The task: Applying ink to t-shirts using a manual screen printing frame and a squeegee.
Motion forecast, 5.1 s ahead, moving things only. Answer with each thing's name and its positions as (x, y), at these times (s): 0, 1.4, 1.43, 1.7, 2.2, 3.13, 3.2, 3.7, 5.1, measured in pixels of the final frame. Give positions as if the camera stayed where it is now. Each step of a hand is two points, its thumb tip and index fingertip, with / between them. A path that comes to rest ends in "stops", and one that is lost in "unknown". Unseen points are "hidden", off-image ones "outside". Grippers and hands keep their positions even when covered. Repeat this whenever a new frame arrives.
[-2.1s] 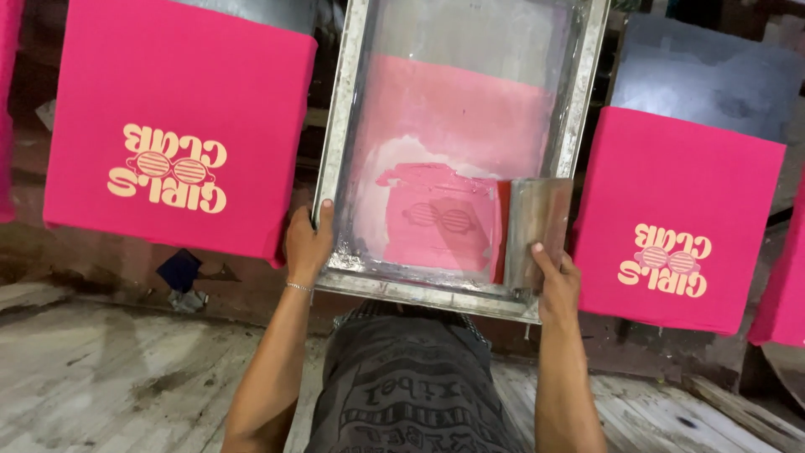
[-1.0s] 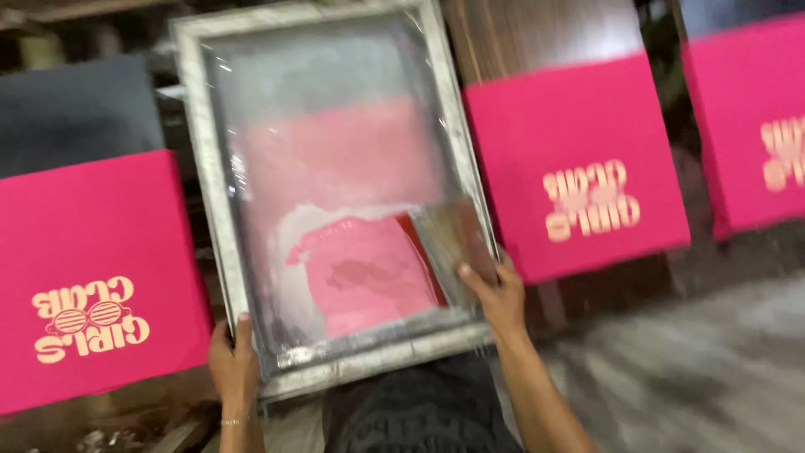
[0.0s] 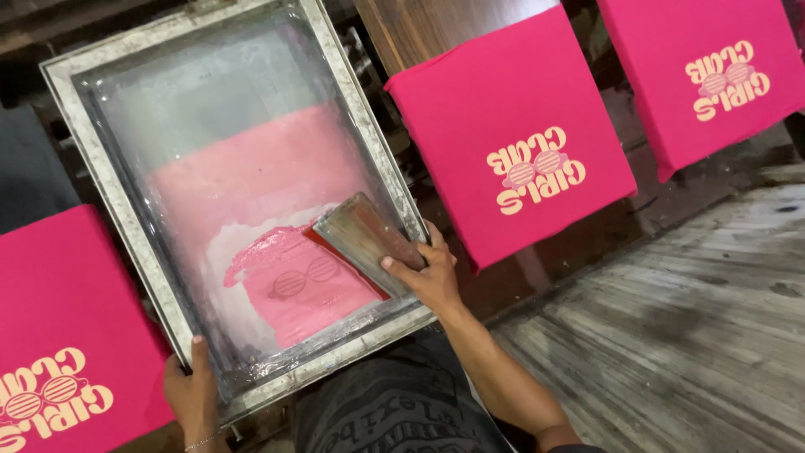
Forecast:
metal screen printing frame: (252, 201) (264, 192) (264, 192) (264, 192) (264, 192) (264, 192) (264, 192) (267, 212) (245, 230)
wooden squeegee with red blade: (367, 245) (316, 289) (319, 292) (329, 308) (325, 298) (328, 308) (323, 307) (381, 237) (361, 254)
left hand: (197, 340)/(200, 358) (281, 292)/(282, 289) (284, 297)/(285, 295) (300, 311)/(301, 307) (291, 299)/(292, 296) (303, 312)/(297, 307) (322, 324)/(296, 301) (195, 336)/(207, 342) (179, 369)/(183, 374)
right hand: (386, 264)/(396, 257) (329, 279)/(336, 273) (333, 286)/(340, 278) (344, 299)/(344, 293) (342, 292)/(344, 286) (345, 296)/(344, 294) (343, 297)/(345, 293) (385, 250)/(398, 232) (377, 269)/(387, 252)

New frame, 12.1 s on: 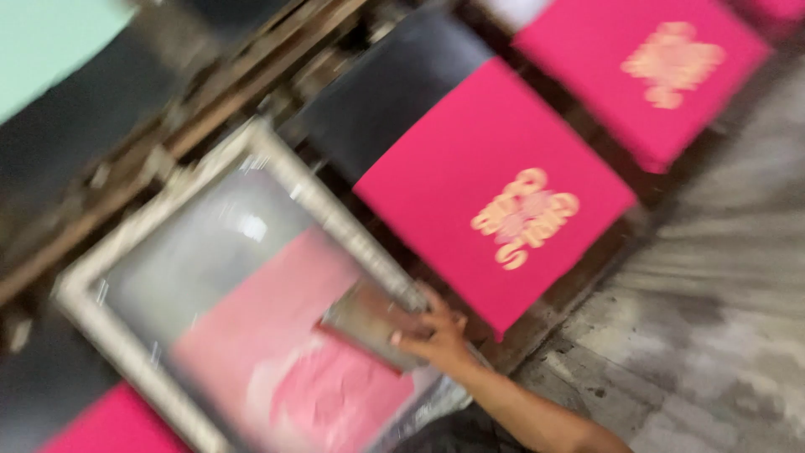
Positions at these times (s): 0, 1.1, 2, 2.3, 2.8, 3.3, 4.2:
metal screen printing frame: (264, 321) (264, 341) (278, 330) (290, 319) (293, 330) (292, 323) (283, 334)
wooden squeegee with red blade: (374, 325) (382, 318) (392, 307) (381, 361) (385, 436) (388, 423) (401, 444)
left hand: (229, 432)/(243, 428) (228, 450)/outside (227, 446)/(240, 444) (230, 442)/(251, 437) (227, 444)/(252, 436) (235, 437)/(255, 431) (268, 425)/(237, 437)
right hand: (393, 338)/(415, 314) (398, 329)/(405, 308) (396, 324)/(409, 287) (399, 375)/(406, 357) (407, 420)/(406, 415) (405, 413)/(393, 410) (543, 355)/(555, 370)

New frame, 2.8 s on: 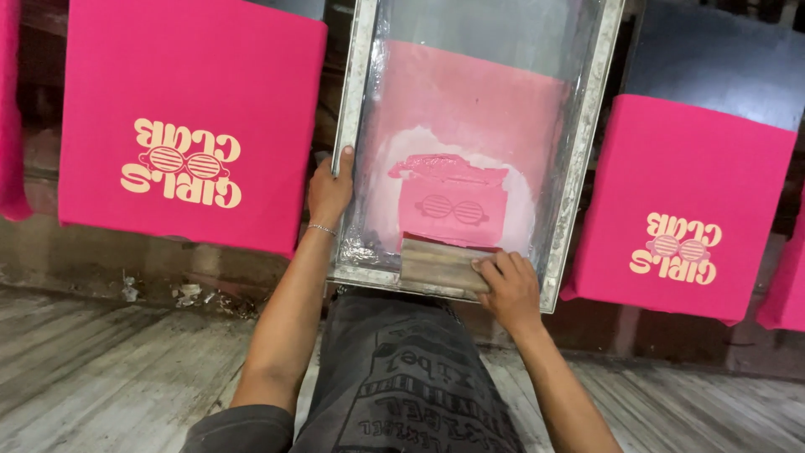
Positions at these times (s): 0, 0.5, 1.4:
metal screen printing frame: (472, 132) (474, 128) (494, 123)
wooden squeegee with red blade: (449, 266) (462, 260) (458, 281)
left hand: (352, 147)/(347, 165) (351, 150)/(347, 166) (430, 165)/(416, 145)
right hand: (475, 273)/(479, 269) (480, 267)/(479, 257) (589, 337)/(578, 353)

